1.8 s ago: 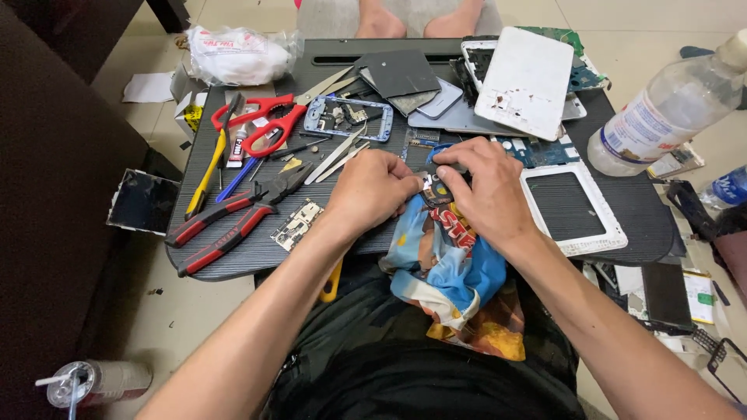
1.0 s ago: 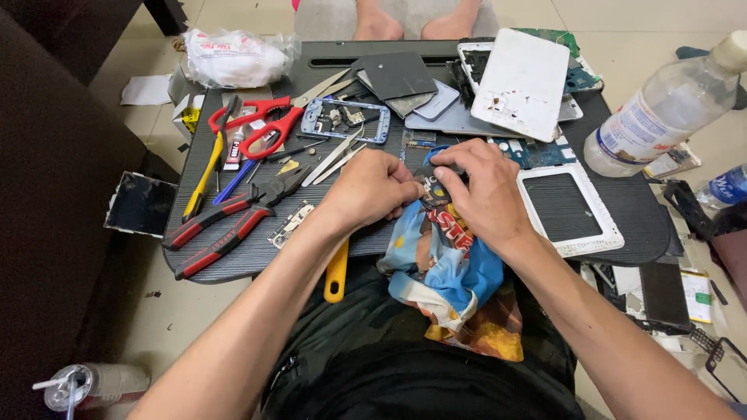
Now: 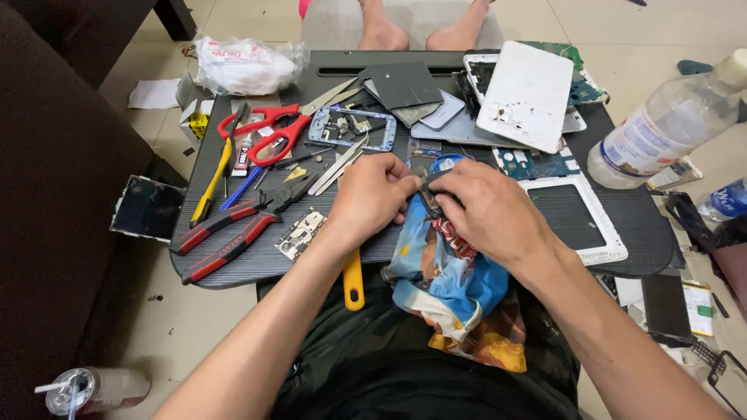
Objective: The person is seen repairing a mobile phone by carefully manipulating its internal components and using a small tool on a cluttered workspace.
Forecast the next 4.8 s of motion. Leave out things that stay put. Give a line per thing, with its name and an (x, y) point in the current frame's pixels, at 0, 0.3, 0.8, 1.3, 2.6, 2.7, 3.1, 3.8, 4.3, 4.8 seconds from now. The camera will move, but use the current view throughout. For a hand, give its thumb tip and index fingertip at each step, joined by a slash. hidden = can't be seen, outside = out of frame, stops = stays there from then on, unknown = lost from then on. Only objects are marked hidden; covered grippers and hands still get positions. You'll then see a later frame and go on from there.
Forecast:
black phone housing: (433, 197) (429, 198) (429, 196) (435, 197) (439, 193) (439, 194) (432, 190) (444, 190) stops
small razor blade: (420, 176) (421, 175) (420, 176) (421, 177) (411, 159) (409, 159) (413, 165) (411, 161) (422, 174) (426, 171)
left hand: (413, 184)/(412, 186) (413, 184)/(412, 186) (412, 185)/(411, 186) (413, 186)/(410, 187) (406, 168)/(410, 172) (404, 164)/(410, 170) (408, 172)/(411, 171) (414, 170)/(407, 164) (418, 179)/(417, 176) (417, 181)/(420, 179)
right hand: (444, 200)/(437, 192) (443, 197)/(441, 199) (432, 197)/(443, 201) (441, 206)/(449, 209) (445, 172)/(456, 162) (447, 174)/(456, 164) (439, 183)/(431, 166) (442, 193)/(441, 171) (450, 188)/(445, 165) (448, 189)/(442, 166)

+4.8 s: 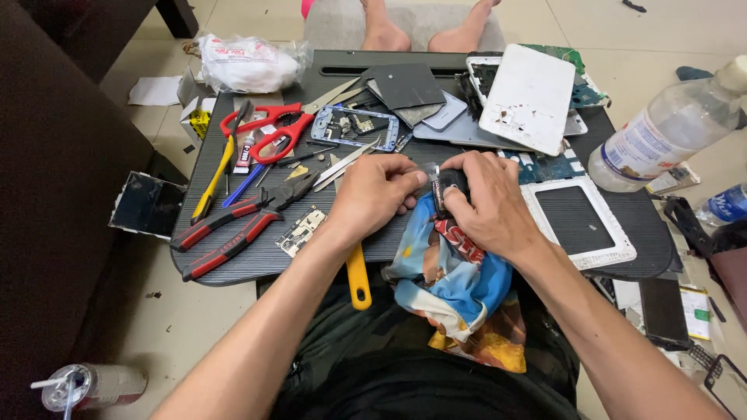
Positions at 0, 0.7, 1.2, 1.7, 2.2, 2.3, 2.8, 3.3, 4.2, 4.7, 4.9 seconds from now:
black phone housing: (448, 188) (447, 190) (446, 191) (445, 191) (446, 191) (446, 191) (446, 192) (446, 191) (445, 190) (442, 199) (442, 203)

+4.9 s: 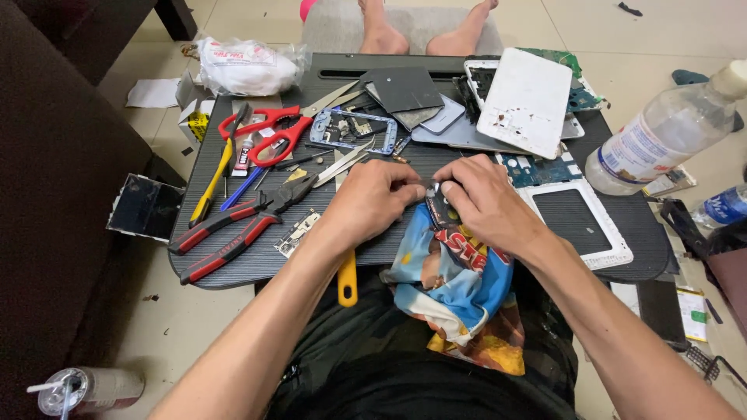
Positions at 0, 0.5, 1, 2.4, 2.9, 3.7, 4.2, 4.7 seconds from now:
black phone housing: (440, 205) (445, 208) (446, 209) (447, 212) (448, 210) (447, 210) (454, 179) (464, 178)
small razor blade: (428, 188) (426, 188) (426, 186) (428, 195) (428, 191) (426, 192) (405, 156) (406, 141)
left hand: (413, 191)/(421, 191) (414, 196)/(420, 200) (412, 195)/(419, 199) (415, 194)/(418, 203) (412, 196)/(420, 199) (414, 196)/(420, 197) (405, 168)/(405, 157) (402, 153)/(405, 153)
right hand: (448, 184)/(437, 180) (447, 182)/(437, 186) (448, 182)/(437, 187) (446, 186)/(439, 195) (448, 186)/(441, 194) (445, 183)/(438, 193) (455, 146)/(450, 153) (473, 137)/(466, 159)

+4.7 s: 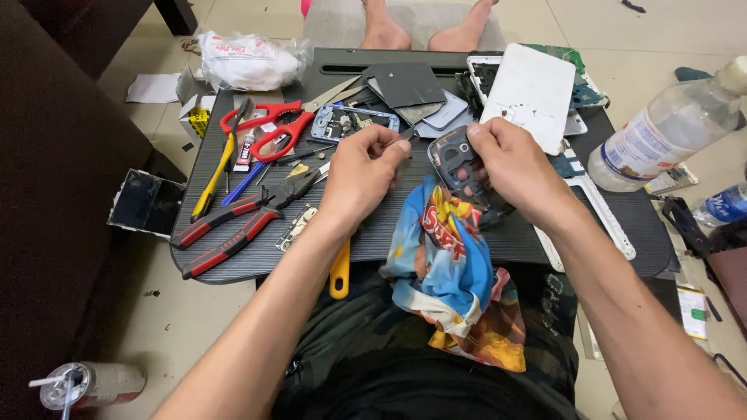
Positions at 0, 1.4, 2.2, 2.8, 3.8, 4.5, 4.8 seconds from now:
black phone housing: (465, 173) (462, 198) (463, 198) (455, 197) (448, 199) (445, 198) (438, 196)
small razor blade: (406, 135) (425, 163) (425, 163) (428, 156) (426, 161) (409, 136) (376, 148)
left hand: (402, 148)/(405, 148) (424, 168)/(427, 175) (424, 173)/(423, 175) (424, 163)/(425, 167) (420, 166)/(422, 170) (406, 142)/(406, 150) (381, 159)/(375, 151)
right hand: (474, 132)/(466, 154) (467, 162)/(466, 169) (465, 163)/(466, 169) (458, 162)/(449, 169) (447, 178)/(446, 188) (451, 171)/(449, 184) (450, 166)/(453, 178)

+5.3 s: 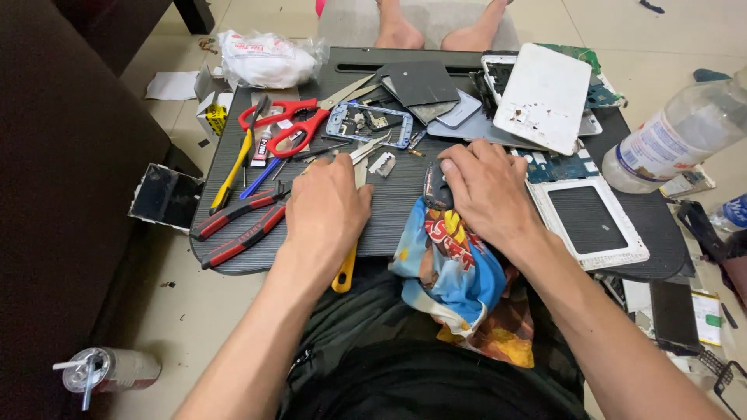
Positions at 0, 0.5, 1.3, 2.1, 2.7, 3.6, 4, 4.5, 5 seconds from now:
yellow-handled knife: (353, 228) (338, 231) (377, 232) (418, 174) (426, 169) (426, 170) (425, 170) (427, 168) (373, 206)
left hand: (364, 190)/(344, 177) (362, 199)/(355, 190) (408, 187)/(406, 183) (435, 181)/(416, 177) (436, 179)/(415, 190) (434, 180)/(413, 198) (434, 182)/(409, 199) (434, 179)/(413, 197) (416, 168)/(401, 183)
right hand: (446, 163)/(442, 161) (444, 168)/(441, 169) (451, 161)/(451, 169) (455, 158)/(456, 167) (453, 160)/(457, 171) (455, 158)/(456, 171) (452, 160)/(455, 172) (458, 156)/(454, 173) (460, 156)/(457, 177)

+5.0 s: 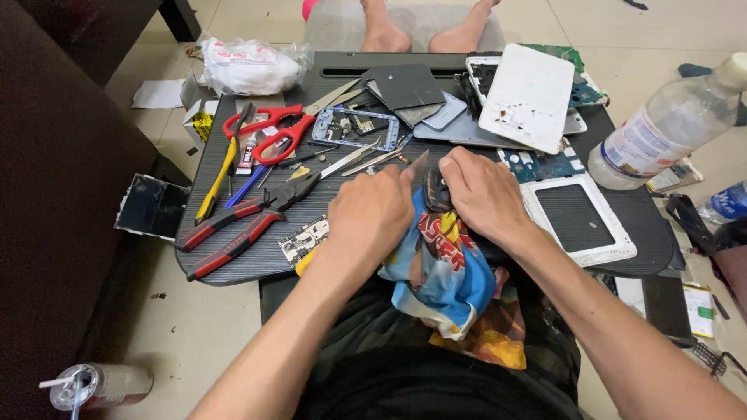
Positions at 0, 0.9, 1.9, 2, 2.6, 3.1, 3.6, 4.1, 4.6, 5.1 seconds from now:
left hand: (406, 172)/(392, 187) (410, 180)/(403, 188) (409, 179)/(404, 190) (410, 179)/(405, 189) (421, 195)/(411, 203) (408, 181)/(403, 190) (406, 180)/(401, 190) (409, 188)/(400, 198) (407, 183)/(398, 194) (404, 182)/(396, 190)

